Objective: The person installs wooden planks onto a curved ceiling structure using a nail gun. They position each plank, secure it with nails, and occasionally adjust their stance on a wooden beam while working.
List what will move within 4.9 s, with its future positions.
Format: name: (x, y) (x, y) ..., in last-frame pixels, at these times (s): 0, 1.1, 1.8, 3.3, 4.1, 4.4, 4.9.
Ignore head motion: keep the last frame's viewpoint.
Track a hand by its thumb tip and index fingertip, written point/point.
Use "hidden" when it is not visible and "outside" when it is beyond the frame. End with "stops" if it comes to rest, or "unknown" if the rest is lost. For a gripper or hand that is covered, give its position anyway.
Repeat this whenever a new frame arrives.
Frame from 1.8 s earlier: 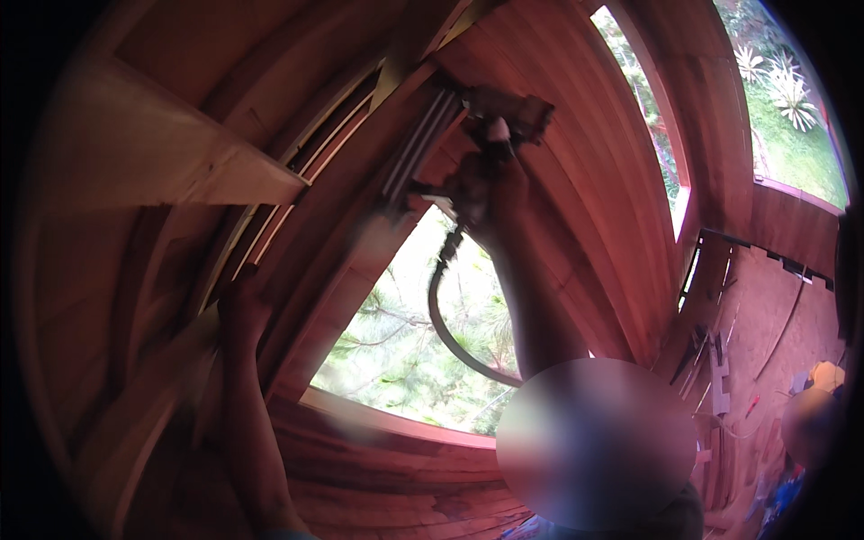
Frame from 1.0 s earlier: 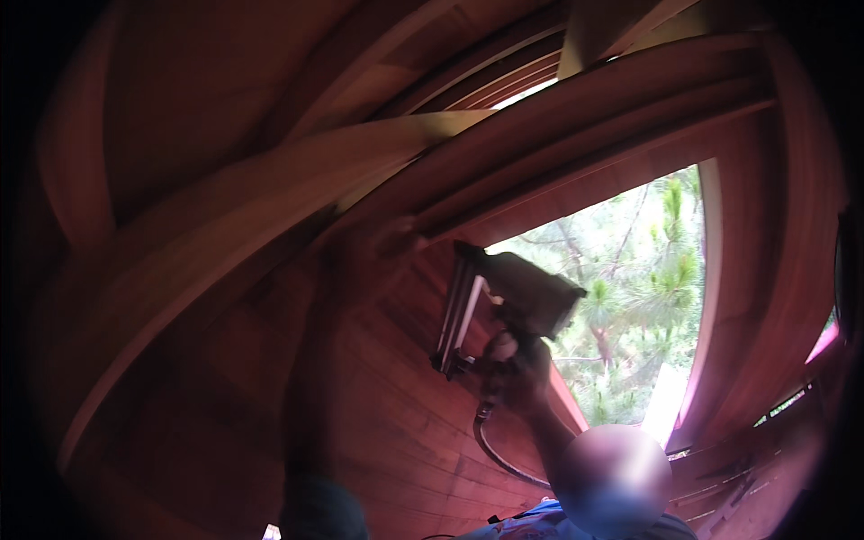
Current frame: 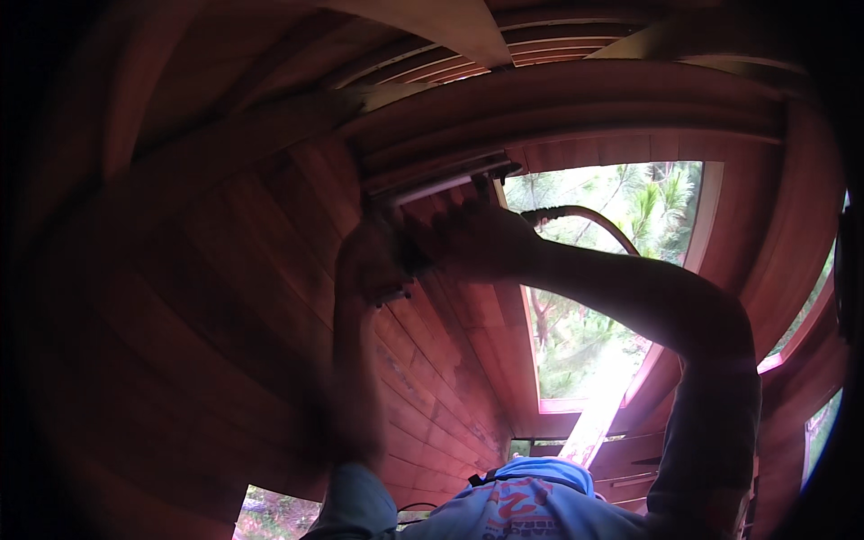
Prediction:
pneumatic nail gun with air hose: (412, 229) (387, 174) (383, 176) (388, 181) (560, 317) (592, 383) (615, 432)
left hand: (366, 228)/(395, 216) (365, 202)/(372, 186) (363, 200)/(370, 180) (358, 199)/(366, 175) (471, 142)/(443, 117) (477, 97)/(456, 78) (470, 110)/(443, 73)
right hand: (438, 245)/(416, 214) (418, 184)/(405, 179) (427, 183)/(411, 169) (427, 175)/(398, 158) (560, 352)/(569, 308) (577, 409)/(595, 384) (598, 443)/(614, 433)

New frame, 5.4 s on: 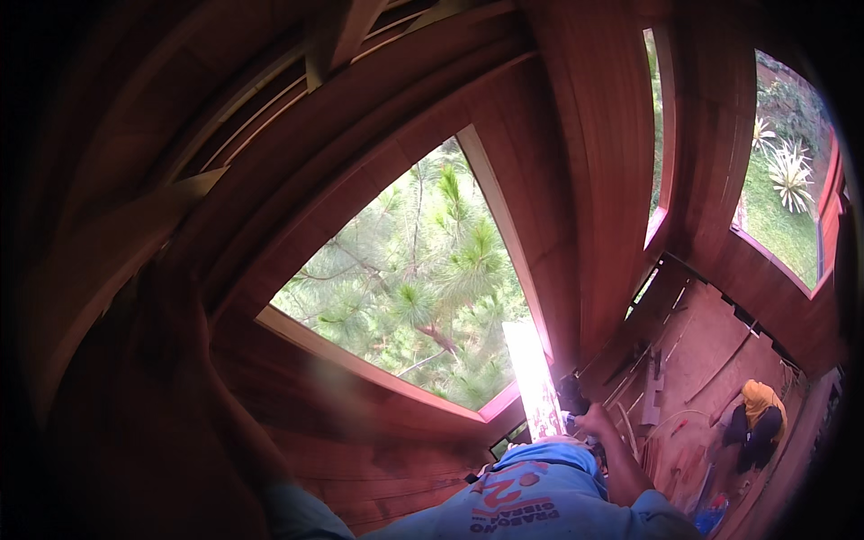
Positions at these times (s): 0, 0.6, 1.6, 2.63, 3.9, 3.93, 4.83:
pneumatic nail gun with air hose: (574, 398) (602, 418) (572, 439) (495, 491) (497, 503) (497, 503) (545, 517)
short reddish wooden plank: hidden hidden (555, 506) (555, 506) (550, 513) (550, 513) (620, 462)
left hand: (188, 278)/(160, 265) (230, 256)/(205, 243) (604, 368)/(609, 363) (564, 516)/(568, 508) (542, 510)/(551, 523) (542, 510)/(550, 522) (637, 452)/(641, 449)
right hand: (575, 421)/(583, 408) (591, 435)/(601, 424) (555, 445)/(582, 449) (503, 480)/(495, 484) (502, 489)/(498, 493) (503, 489)/(498, 493) (545, 506)/(543, 516)

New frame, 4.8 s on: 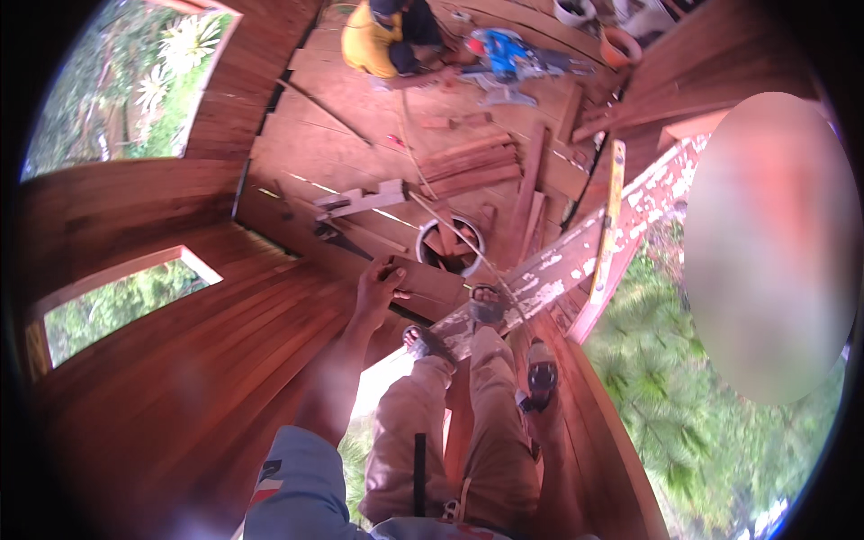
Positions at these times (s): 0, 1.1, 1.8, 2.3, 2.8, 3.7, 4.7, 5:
pneumatic nail gun with air hose: (540, 378) (298, 413) (235, 511) outside outside outside outside outside
right hand: (521, 395)/(540, 376) (307, 440)/(304, 417) (255, 536)/(235, 506) outside unknown

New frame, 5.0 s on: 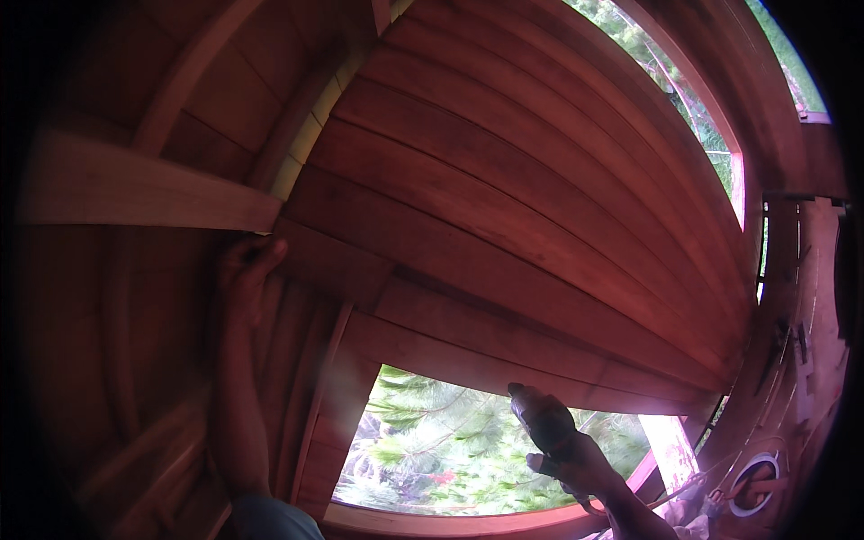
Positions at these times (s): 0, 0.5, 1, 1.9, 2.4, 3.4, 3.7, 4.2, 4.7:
pneumatic nail gun with air hose: (545, 425) (535, 420) (487, 410) (505, 403) (490, 368) (520, 403) (520, 409) (457, 363) (471, 345)
short reddish wooden plank: (337, 267) (334, 268) (335, 267) (338, 266) (341, 262) (347, 249) stops
left hand: (280, 246)/(274, 240) (280, 246)/(273, 241) (280, 247)/(275, 242) (283, 245)/(277, 240) (285, 242)/(281, 239) (293, 229)/(293, 229) stops
right hand: (526, 463)/(535, 434) (517, 460)/(523, 425) (480, 466)/(481, 406) (489, 451)/(497, 414) (469, 422)/(476, 390) (497, 446)/(509, 426) (497, 450)/(514, 430) (437, 409)/(451, 387) (457, 385)/(468, 382)

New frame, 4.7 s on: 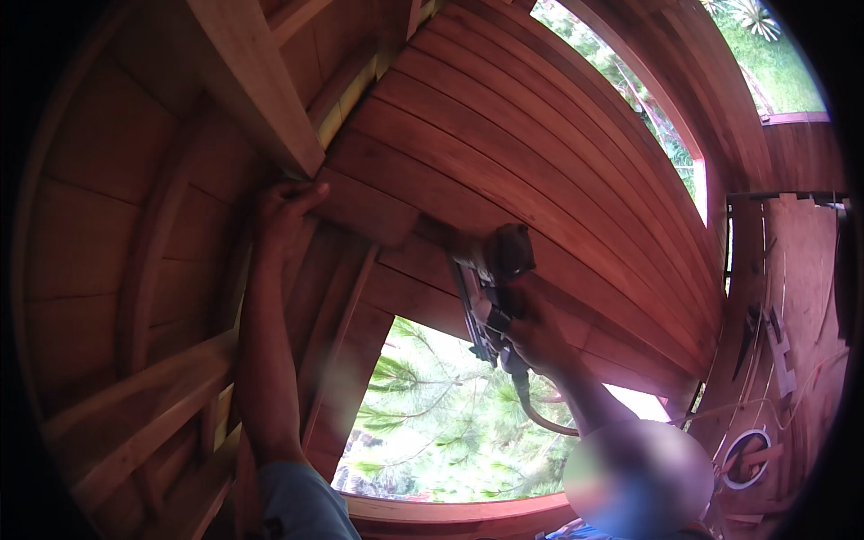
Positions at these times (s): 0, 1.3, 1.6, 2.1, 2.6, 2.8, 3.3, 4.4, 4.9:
pneumatic nail gun with air hose: (486, 273) (470, 247) (489, 235) (473, 240) (456, 240) (453, 237) (455, 226) (455, 210) (458, 207)
right hand: (478, 305)/(483, 313) (465, 281)/(462, 284) (489, 263)/(484, 270) (469, 272)/(470, 280) (454, 278)/(459, 281) (450, 274)/(456, 276) (453, 260)/(462, 266) (456, 236)/(470, 245) (456, 232)/(464, 239)

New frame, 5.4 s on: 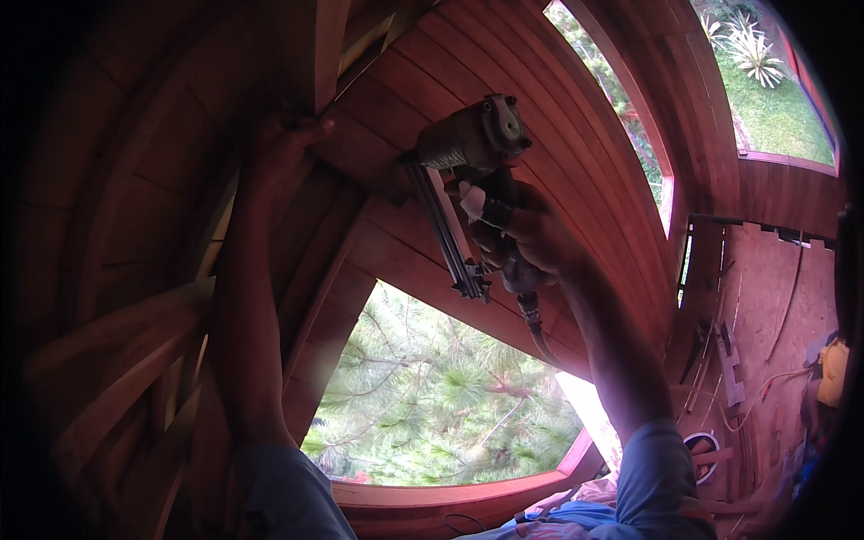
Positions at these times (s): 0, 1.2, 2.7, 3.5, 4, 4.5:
pneumatic nail gun with air hose: (471, 169) (456, 196) (527, 249) (409, 118) (400, 111) (398, 108)
left hand: (329, 123)/(319, 125) (332, 122)/(324, 126) (321, 138)/(318, 138) stops
right hand: (472, 192)/(457, 197) (456, 231)/(456, 237) (536, 271)/(532, 283) (408, 144)/(416, 159) (410, 138)/(411, 148) (406, 145)/(409, 154)

